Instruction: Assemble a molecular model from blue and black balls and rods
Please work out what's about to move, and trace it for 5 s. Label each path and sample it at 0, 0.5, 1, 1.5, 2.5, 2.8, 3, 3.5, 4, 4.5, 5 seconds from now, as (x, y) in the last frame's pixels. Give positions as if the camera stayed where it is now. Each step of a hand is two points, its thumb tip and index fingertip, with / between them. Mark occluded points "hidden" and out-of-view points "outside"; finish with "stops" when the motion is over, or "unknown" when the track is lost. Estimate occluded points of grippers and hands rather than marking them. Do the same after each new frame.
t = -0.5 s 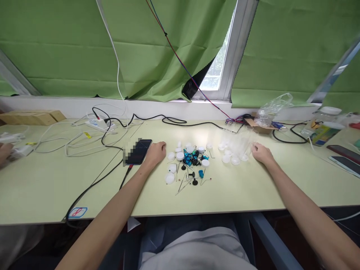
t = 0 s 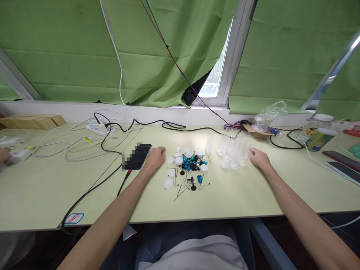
left hand: (162, 152)/(166, 150) (163, 152)/(166, 151) (163, 152)/(166, 151) (164, 152)/(167, 151) (184, 156)/(187, 149) (188, 161)/(189, 159) (188, 164)/(189, 164) (189, 164)/(190, 164) (189, 163)/(190, 165) (187, 164)/(190, 167) (187, 167)/(189, 167)
right hand: (249, 152)/(248, 149) (249, 152)/(248, 149) (249, 152)/(249, 150) (255, 136)/(253, 130) (196, 157)/(194, 159) (194, 161)/(192, 160) (194, 162)/(191, 161) (193, 162)/(191, 161) (193, 161)/(191, 161) (193, 158)/(192, 162) (193, 157)/(193, 163)

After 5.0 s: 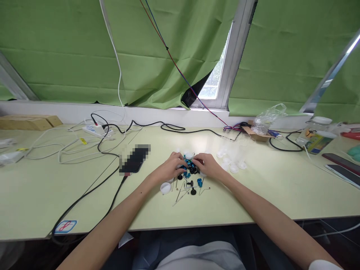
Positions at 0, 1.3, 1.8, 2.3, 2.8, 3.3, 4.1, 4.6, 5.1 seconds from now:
small blue connector piece: (185, 164) (183, 156) (184, 155) (184, 156) (184, 156) (187, 156) (181, 150) stops
left hand: (187, 170)/(188, 170) (186, 157)/(187, 157) (187, 157)/(188, 153) (187, 158)/(189, 156) (188, 158)/(189, 156) (188, 153)/(190, 155) (186, 152)/(184, 152) stops
right hand: (193, 160)/(193, 166) (193, 159)/(194, 165) (194, 159)/(193, 164) (194, 159)/(193, 164) (194, 159)/(194, 164) (193, 157)/(192, 162) (189, 166)/(188, 166) (188, 173)/(187, 171) (188, 170)/(187, 170)

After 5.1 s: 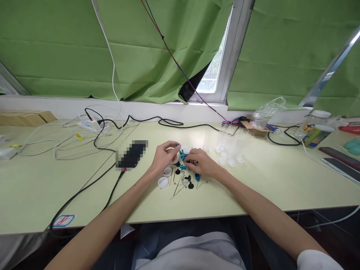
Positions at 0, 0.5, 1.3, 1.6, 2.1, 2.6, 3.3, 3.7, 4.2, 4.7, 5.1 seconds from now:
small blue connector piece: (179, 146) (180, 145) (179, 145) (179, 145) (177, 144) (178, 146) (183, 150) (183, 155) (181, 152) (183, 154) (180, 150)
thin metal rod: (183, 178) (183, 178) (183, 178) (183, 177) (184, 172) (187, 163) (189, 147) (190, 149) (196, 147) (193, 148) (194, 140)
left hand: (183, 146)/(180, 147) (183, 147)/(181, 148) (184, 147)/(181, 148) (184, 147)/(181, 148) (181, 145)/(179, 146) (183, 146)/(180, 147) (187, 151)/(185, 151) (188, 156)/(188, 156) (185, 153)/(187, 152) (187, 155)/(189, 155) (183, 151)/(184, 149)
right hand: (185, 165)/(185, 165) (181, 170)/(181, 171) (181, 167)/(182, 170) (182, 165)/(182, 170) (183, 159)/(182, 162) (188, 152)/(187, 155) (194, 146)/(192, 149) (194, 146)/(193, 149) (193, 146)/(192, 147) (192, 146)/(190, 149) (201, 140)/(196, 140)

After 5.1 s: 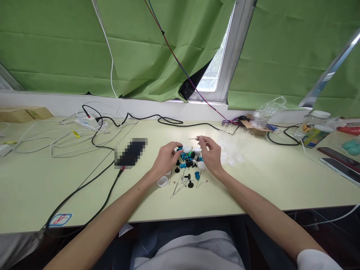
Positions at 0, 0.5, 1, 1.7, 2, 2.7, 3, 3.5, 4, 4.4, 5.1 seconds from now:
thin metal rod: (194, 139) (189, 146) (189, 146) (189, 147) (189, 148) (186, 137) (180, 134) stops
right hand: (201, 138)/(196, 139) (197, 141)/(192, 145) (197, 142)/(192, 146) (195, 143)/(192, 149) (195, 143)/(192, 149) (194, 143)/(191, 141) (195, 143)/(191, 142) (186, 157)/(184, 159) (184, 166)/(182, 167) (184, 163)/(182, 164) (187, 167)/(188, 171)

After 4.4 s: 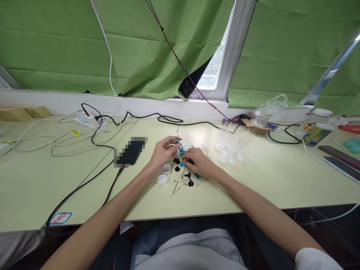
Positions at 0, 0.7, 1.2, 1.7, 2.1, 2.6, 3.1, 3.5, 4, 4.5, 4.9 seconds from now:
small blue connector piece: (178, 142) (177, 142) (179, 145) (184, 148) (186, 148) stops
thin metal rod: (178, 131) (177, 132) (179, 134) (184, 139) (186, 139) (187, 140) (187, 140) (189, 140) (186, 140) stops
left hand: (183, 144)/(181, 141) (183, 144)/(181, 141) (185, 146)/(182, 144) (189, 151)/(188, 149) (189, 151)/(190, 150) (188, 151)/(190, 149) (189, 152)/(190, 150) (191, 154)/(191, 152) (190, 152)/(191, 150) stops
right hand: (184, 161)/(182, 163) (187, 166)/(188, 169) (187, 165)/(188, 168) (191, 149)/(191, 152) (192, 145)/(193, 148) stops

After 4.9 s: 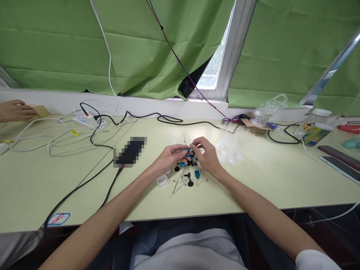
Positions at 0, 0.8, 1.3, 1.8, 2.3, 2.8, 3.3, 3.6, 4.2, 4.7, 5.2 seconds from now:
thin metal rod: (184, 140) (186, 142) (186, 143) (179, 141) stops
left hand: (190, 151)/(192, 149) (190, 154)/(194, 152) (190, 153)/(192, 152) (184, 147)/(187, 146) stops
right hand: (193, 145)/(192, 148) (190, 149)/(189, 151) (191, 147)/(190, 149) (185, 155)/(182, 156) (180, 159)/(178, 159) (180, 157)/(179, 159) stops

